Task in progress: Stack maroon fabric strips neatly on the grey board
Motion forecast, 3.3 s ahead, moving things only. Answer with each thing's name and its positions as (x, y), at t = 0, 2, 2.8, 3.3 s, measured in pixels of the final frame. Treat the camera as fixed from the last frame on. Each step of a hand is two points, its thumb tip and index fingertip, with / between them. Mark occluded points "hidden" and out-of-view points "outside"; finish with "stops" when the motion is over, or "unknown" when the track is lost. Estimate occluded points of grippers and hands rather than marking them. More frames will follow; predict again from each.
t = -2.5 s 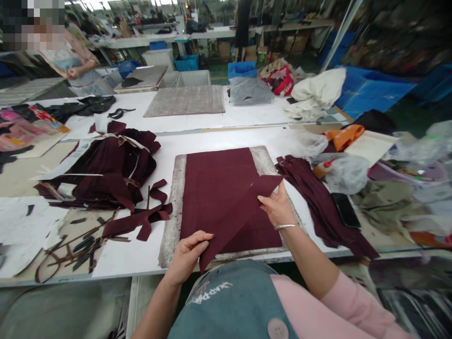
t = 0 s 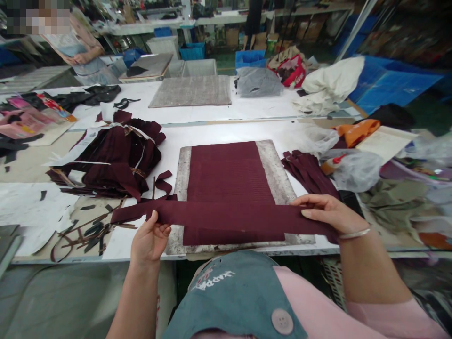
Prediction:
maroon fabric strip: (230, 217) (225, 204) (235, 219) (236, 215)
right hand: (301, 213)/(293, 205) (318, 191)/(309, 178) (312, 209)/(310, 206) (320, 206)/(314, 197)

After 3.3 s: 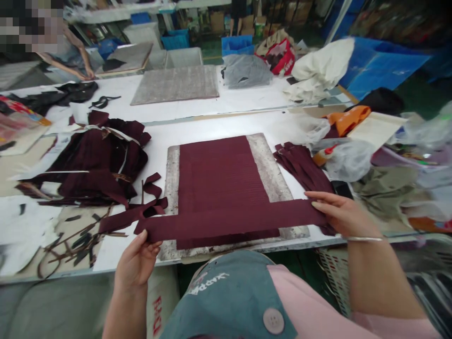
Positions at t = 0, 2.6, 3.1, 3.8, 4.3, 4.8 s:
maroon fabric strip: (226, 219) (233, 223) (233, 223) (228, 236) stops
left hand: (151, 235)/(149, 231) (152, 235)/(151, 239) (153, 238)/(152, 238) (174, 253)/(173, 253) (176, 250)/(177, 252) (177, 249)/(178, 251)

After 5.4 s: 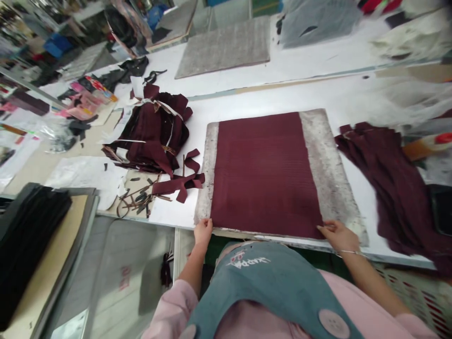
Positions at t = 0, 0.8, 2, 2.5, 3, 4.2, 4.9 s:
maroon fabric strip: (263, 220) (259, 220) (261, 220) (257, 219) (265, 223) (252, 219) (252, 219)
maroon fabric strip: (191, 169) (191, 169) (191, 169) (191, 169) (191, 169) (193, 173) (202, 190)
left hand: (209, 219)/(210, 222) (211, 218)/(211, 222) (213, 218)/(212, 213) (211, 224)/(214, 214) (210, 226)/(211, 216) (189, 188)/(185, 183) (187, 186)/(187, 190)
right hand: (318, 226)/(324, 226) (319, 226)/(324, 227) (320, 227)/(327, 227) (298, 231)/(297, 216) (307, 242)/(308, 224) (296, 223)/(296, 211) (207, 195)/(212, 192)

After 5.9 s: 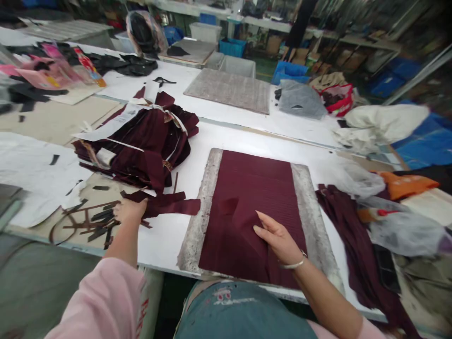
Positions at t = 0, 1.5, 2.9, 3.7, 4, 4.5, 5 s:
maroon fabric strip: (244, 226) (286, 281) (263, 284) (259, 274) (259, 272) stops
right hand: (256, 229)/(250, 211) (353, 298)/(339, 268) (313, 295)/(316, 307) (308, 282)/(313, 299) (308, 283)/(313, 299) (305, 283)/(311, 299) (306, 282)/(309, 296)

